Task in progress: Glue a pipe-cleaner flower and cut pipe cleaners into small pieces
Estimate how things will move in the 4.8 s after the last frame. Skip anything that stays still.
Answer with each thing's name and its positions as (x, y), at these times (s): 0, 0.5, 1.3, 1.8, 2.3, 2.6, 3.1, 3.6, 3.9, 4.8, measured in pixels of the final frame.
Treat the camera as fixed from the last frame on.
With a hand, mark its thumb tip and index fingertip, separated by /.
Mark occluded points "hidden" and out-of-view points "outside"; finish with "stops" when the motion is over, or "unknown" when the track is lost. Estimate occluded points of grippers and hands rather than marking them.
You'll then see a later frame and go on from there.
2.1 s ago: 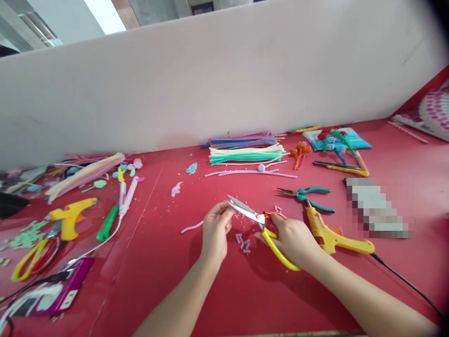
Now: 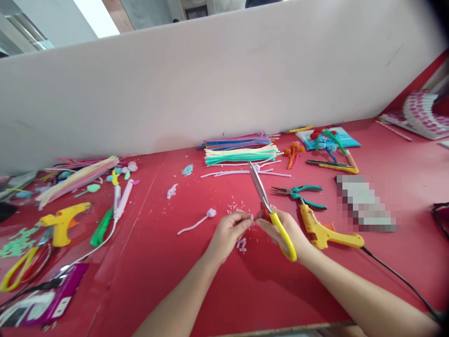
scissors with yellow and red handles: (269, 209) (264, 216) (257, 219) (256, 222) (256, 222) (256, 222) (263, 217) (265, 222) (263, 223) (257, 222)
short pale pink pipe-cleaner piece: (252, 219) (254, 225) (227, 205) (224, 203) (224, 203) (225, 202) (245, 213) (256, 226) (256, 227) (226, 204)
left hand: (251, 220)/(254, 222) (254, 228)/(256, 228) (230, 210)/(231, 208) (226, 208)/(227, 207) (226, 209)/(228, 205) (226, 208)/(227, 206) (245, 216)/(247, 216) (256, 230)/(257, 231) (253, 231)/(258, 232) (229, 209)/(229, 207)
right hand: (261, 222)/(261, 226) (261, 228)/(263, 228) (259, 229)/(270, 226) (256, 233)/(268, 230) (257, 232)/(268, 230) (258, 232)/(270, 231) (262, 223)/(266, 225) (263, 230)/(265, 231) (262, 229)/(266, 232) (257, 231)/(269, 229)

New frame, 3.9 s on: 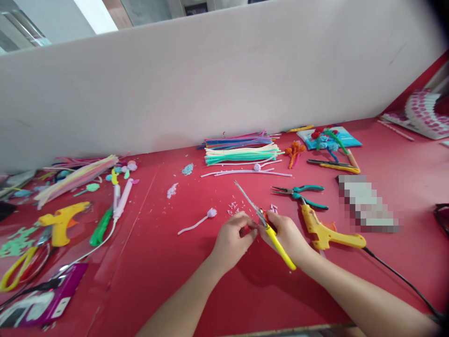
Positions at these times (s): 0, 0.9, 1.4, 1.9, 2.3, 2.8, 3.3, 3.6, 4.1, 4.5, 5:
scissors with yellow and red handles: (265, 223) (258, 222) (258, 222) (259, 222) (261, 218) (270, 213) (265, 216) (261, 217) (255, 224) stops
short pale pink pipe-cleaner piece: (257, 227) (226, 204) (226, 204) (226, 203) (228, 204) (249, 217) (255, 225) (241, 212) (224, 204) stops
left hand: (254, 232)/(259, 232) (230, 210)/(230, 207) (230, 209)/(230, 208) (229, 209)/(231, 208) (229, 208)/(230, 207) (249, 219)/(250, 219) (256, 230)/(258, 231) (242, 216)/(242, 215) (226, 212)/(226, 209) stops
right hand: (263, 229)/(267, 232) (258, 232)/(270, 229) (259, 231)/(272, 229) (260, 231)/(272, 230) (260, 226)/(273, 228) (262, 221)/(263, 222) (261, 225)/(265, 228) (259, 227)/(269, 224) (257, 232)/(268, 229) stops

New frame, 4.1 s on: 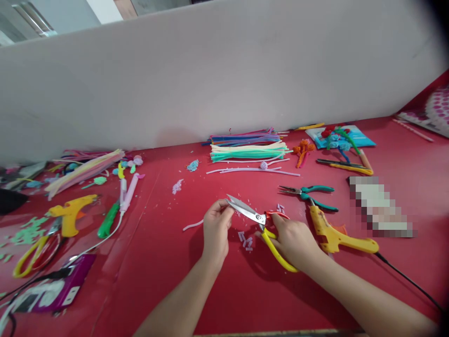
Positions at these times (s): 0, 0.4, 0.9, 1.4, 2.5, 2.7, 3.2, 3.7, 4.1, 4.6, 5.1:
scissors with yellow and red handles: (262, 223) (261, 223) (262, 223) (263, 222) (285, 204) (284, 202) (273, 201) (278, 205) (268, 219) (271, 216) (268, 220)
left hand: (234, 210)/(233, 207) (233, 209)/(233, 206) (233, 209)/(233, 206) (233, 206)/(233, 206) (249, 217)/(251, 222) (243, 213)/(244, 217) (245, 231)/(253, 229) (252, 240)/(254, 242) (262, 234)/(260, 224) (260, 231)/(264, 228) (260, 231)/(263, 230)
right hand: (264, 231)/(275, 229) (264, 232)/(276, 230) (265, 232)/(276, 230) (267, 230)/(278, 230) (283, 212)/(285, 215) (288, 207)/(292, 211) (280, 209)/(285, 213) (278, 214)/(283, 217) (269, 228)/(269, 232) (271, 226)/(272, 228) (268, 229)/(273, 229)

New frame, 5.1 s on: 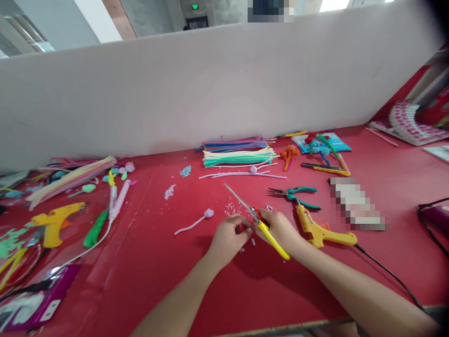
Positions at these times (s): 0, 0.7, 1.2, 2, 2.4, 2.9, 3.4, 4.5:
scissors with yellow and red handles: (257, 220) (252, 219) (251, 219) (251, 220) (255, 217) (265, 209) (259, 215) (251, 220)
short pale pink pipe-cleaner piece: (251, 226) (221, 202) (220, 202) (220, 201) (221, 202) (248, 219) (247, 220) (220, 203)
left hand: (249, 231)/(252, 230) (223, 208)/(223, 205) (222, 208)/(222, 206) (223, 208)/(224, 205) (223, 206)/(224, 204) (248, 218)/(252, 221) (246, 220)/(246, 219) (223, 208)/(224, 207)
right hand: (257, 228)/(262, 229) (253, 228)/(264, 225) (253, 228)/(264, 225) (253, 228)/(265, 227) (254, 225)/(267, 225) (255, 218)/(258, 224) (254, 223)/(262, 224) (252, 229)/(264, 228)

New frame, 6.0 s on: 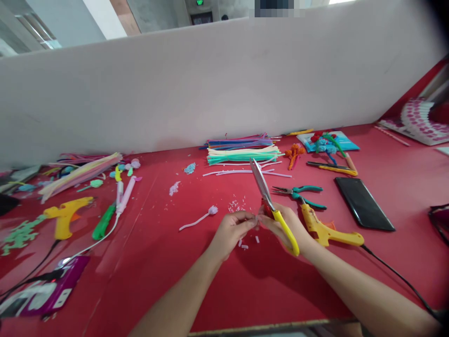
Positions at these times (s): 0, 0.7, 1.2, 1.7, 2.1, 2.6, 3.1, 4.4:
scissors with yellow and red handles: (272, 208) (261, 216) (255, 216) (255, 217) (255, 217) (257, 216) (265, 209) (256, 217)
short pale pink pipe-cleaner piece: (257, 219) (244, 210) (227, 200) (226, 200) (226, 200) (227, 199) (248, 211) (226, 200)
left hand: (256, 220)/(260, 222) (245, 214)/(244, 213) (230, 206)/(229, 205) (229, 205)/(229, 206) (229, 204)/(229, 204) (228, 203)/(228, 204) (248, 213)/(250, 213) (229, 205)/(229, 204)

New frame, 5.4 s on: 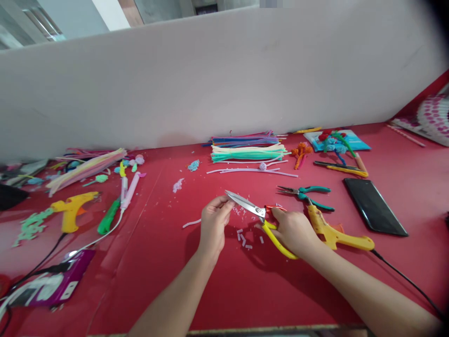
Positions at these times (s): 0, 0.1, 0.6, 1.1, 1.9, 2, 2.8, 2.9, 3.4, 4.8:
scissors with yellow and red handles: (262, 216) (262, 215) (278, 206) (275, 212) (278, 204) (281, 202) (274, 210) (273, 209) (262, 217) (261, 218)
short pale pink pipe-cleaner piece: (232, 198) (232, 198) (255, 213) (260, 220) (262, 219) (259, 219) (258, 217) (254, 212) (230, 198) (228, 198)
left hand: (234, 203)/(235, 201) (234, 202)/(234, 201) (256, 215)/(258, 217) (259, 217)/(265, 228) (262, 223)/(261, 224) (261, 222)/(260, 223) (260, 221)/(260, 220) (255, 216)/(254, 214) (233, 203)/(232, 201) (231, 203)/(231, 201)
right hand: (264, 223)/(277, 224) (264, 223)/(277, 225) (267, 215)/(267, 219) (265, 223)/(266, 226) (267, 218)/(271, 223) (268, 214)/(268, 221) (265, 219)/(270, 222) (266, 219)/(272, 221) (262, 224)/(275, 222) (263, 225)/(277, 226)

